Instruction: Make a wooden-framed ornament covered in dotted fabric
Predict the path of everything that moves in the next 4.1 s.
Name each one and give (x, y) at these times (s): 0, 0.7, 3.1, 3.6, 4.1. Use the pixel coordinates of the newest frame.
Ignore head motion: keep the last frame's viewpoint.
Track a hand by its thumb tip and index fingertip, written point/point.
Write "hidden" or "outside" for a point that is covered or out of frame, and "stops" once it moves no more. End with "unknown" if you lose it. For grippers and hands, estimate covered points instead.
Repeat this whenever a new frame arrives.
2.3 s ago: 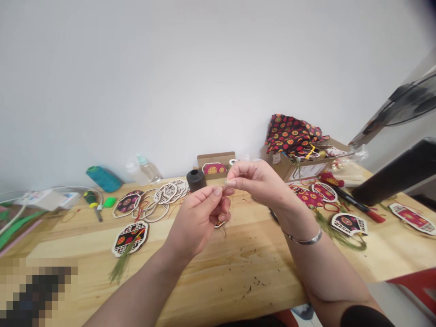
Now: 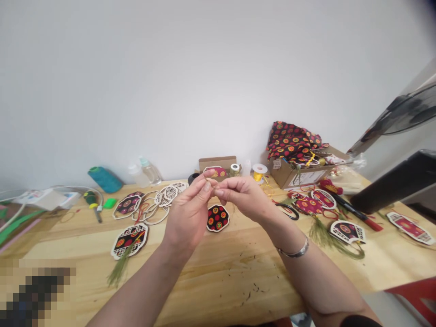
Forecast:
thin olive-gold cord: (213, 185) (193, 181) hidden (208, 204) (220, 200)
left hand: (213, 183)/(216, 185) (184, 179)/(184, 183) unknown
right hand: (212, 192)/(221, 203) (233, 166)/(234, 171) unknown

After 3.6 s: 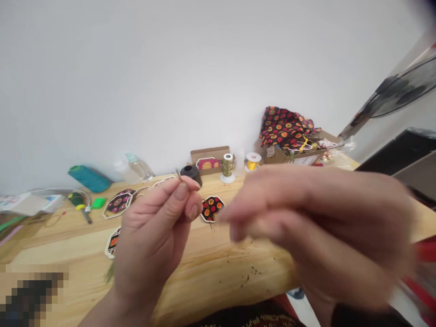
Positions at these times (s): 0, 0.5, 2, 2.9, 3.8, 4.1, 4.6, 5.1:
thin olive-gold cord: (194, 193) (211, 189) (230, 182) (214, 196) (214, 215) (214, 217) (214, 220) (208, 188)
left hand: (192, 184)/(197, 185) (213, 187)/(219, 199) (228, 192)/(237, 205) (221, 188)/(210, 203) (224, 186)/(226, 190) (227, 188)/(227, 193) (228, 191)/(228, 196) (214, 185)/(216, 187)
right hand: (233, 180)/(211, 194) (208, 184)/(205, 178) (227, 162)/(231, 168) (218, 194)/(217, 204) (211, 295)/(227, 294) (209, 299)/(231, 299) (200, 300)/(221, 307) (251, 224)/(248, 228)

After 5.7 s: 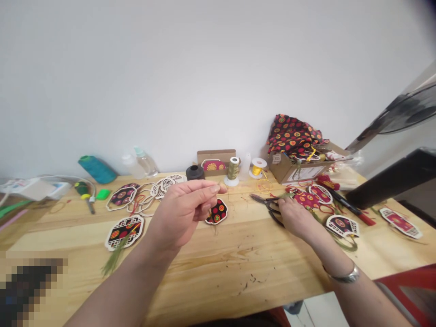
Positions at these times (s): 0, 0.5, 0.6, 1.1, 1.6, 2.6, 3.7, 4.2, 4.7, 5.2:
thin olive-gold cord: (218, 190) (217, 188) (217, 186) (210, 183) (220, 192) (224, 198) (221, 183) stops
black scissors: (271, 205) (294, 211) (290, 208) (258, 200) (258, 195) (263, 195) (271, 198) (268, 200) (290, 203) (290, 203)
left hand: (224, 188)/(226, 191) (224, 187)/(225, 190) (223, 186)/(224, 190) (215, 180)/(217, 185) (225, 187)/(230, 192) (228, 193)/(235, 199) (225, 184)/(230, 180) (218, 183)/(225, 188) (219, 184)/(225, 186) (220, 180)/(227, 184)
right hand: (287, 212)/(280, 208) (285, 219)/(287, 214) (291, 223)/(275, 209) (286, 216)/(253, 235) (266, 216)/(246, 229) (265, 218)/(249, 228) (256, 210)/(265, 214) (271, 201)/(273, 198) (231, 214)/(229, 215) (235, 182)/(237, 189)

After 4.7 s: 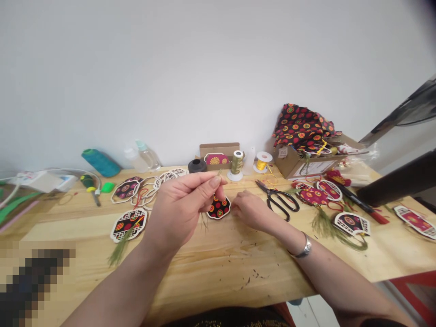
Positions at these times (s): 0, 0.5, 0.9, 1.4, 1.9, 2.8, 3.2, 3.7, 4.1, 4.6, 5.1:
thin olive-gold cord: (219, 179) (220, 177) (220, 180) (220, 180) (219, 180) (222, 180) (223, 180) (225, 179) (227, 178) (226, 181) (229, 184)
left hand: (220, 179)/(226, 181) (221, 175)/(229, 179) (224, 174)/(229, 179) (224, 174)/(228, 178) (223, 173)/(229, 176) (229, 180)/(233, 184) (227, 176)/(229, 189) (229, 180)/(228, 198) (228, 181)/(228, 198) (228, 182)/(227, 200) (233, 186)/(230, 206)
right hand: (234, 209)/(232, 210) (238, 177)/(240, 184) (227, 180)/(228, 193) (225, 184)/(227, 195) (221, 189)/(221, 200) (229, 177)/(229, 181) (225, 182)/(226, 187) (226, 176)/(231, 181) (229, 168)/(231, 177) (228, 178)/(225, 175) (229, 178)/(235, 185)

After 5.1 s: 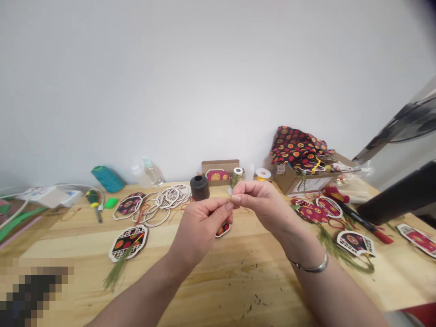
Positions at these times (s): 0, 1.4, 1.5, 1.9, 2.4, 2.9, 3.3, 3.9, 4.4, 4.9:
thin olive-gold cord: (230, 202) (226, 191) (225, 190) (224, 193) (208, 187) (204, 196) (225, 199) (230, 213) (230, 217) (233, 207)
left hand: (234, 203)/(231, 223) (230, 197)/(235, 195) (227, 195)/(232, 192) (224, 192)/(230, 194) (201, 182)/(205, 184) (192, 180)/(190, 183) (178, 231)/(207, 243) (237, 198)/(246, 205) (239, 206)/(246, 206) (238, 204)/(242, 208)
right hand: (230, 197)/(235, 202) (231, 185)/(224, 183) (229, 187)/(219, 185) (222, 197)/(217, 205) (224, 197)/(230, 208) (231, 193)/(237, 202) (236, 194)/(243, 206) (241, 202)/(244, 221) (240, 200)/(243, 214) (243, 194)/(241, 203)

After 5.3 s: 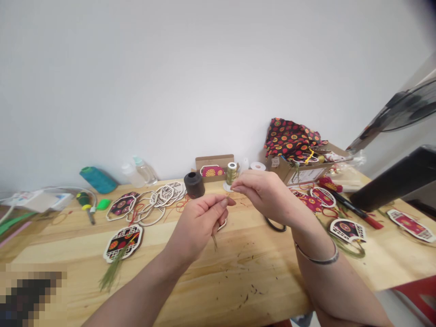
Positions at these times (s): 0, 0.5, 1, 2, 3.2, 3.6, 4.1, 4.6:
thin olive-gold cord: (223, 204) (219, 203) (220, 199) (216, 193) (225, 203) stops
black scissors: (274, 222) (274, 222) (268, 208) (258, 200) (253, 218) (253, 218) (252, 217) (252, 214)
left hand: (229, 198)/(235, 203) (227, 197)/(233, 200) (225, 196)/(230, 198) (219, 192)/(223, 195) (229, 199)/(234, 205) (230, 199)/(236, 207) (230, 200)/(233, 212) (228, 199)/(232, 207)
right hand: (234, 185)/(232, 193) (265, 200)/(265, 205) (277, 211)/(275, 208) (290, 204)/(249, 219) (258, 229)/(247, 236) (257, 230)/(248, 237) (253, 228)/(250, 236) (255, 225)/(252, 233)

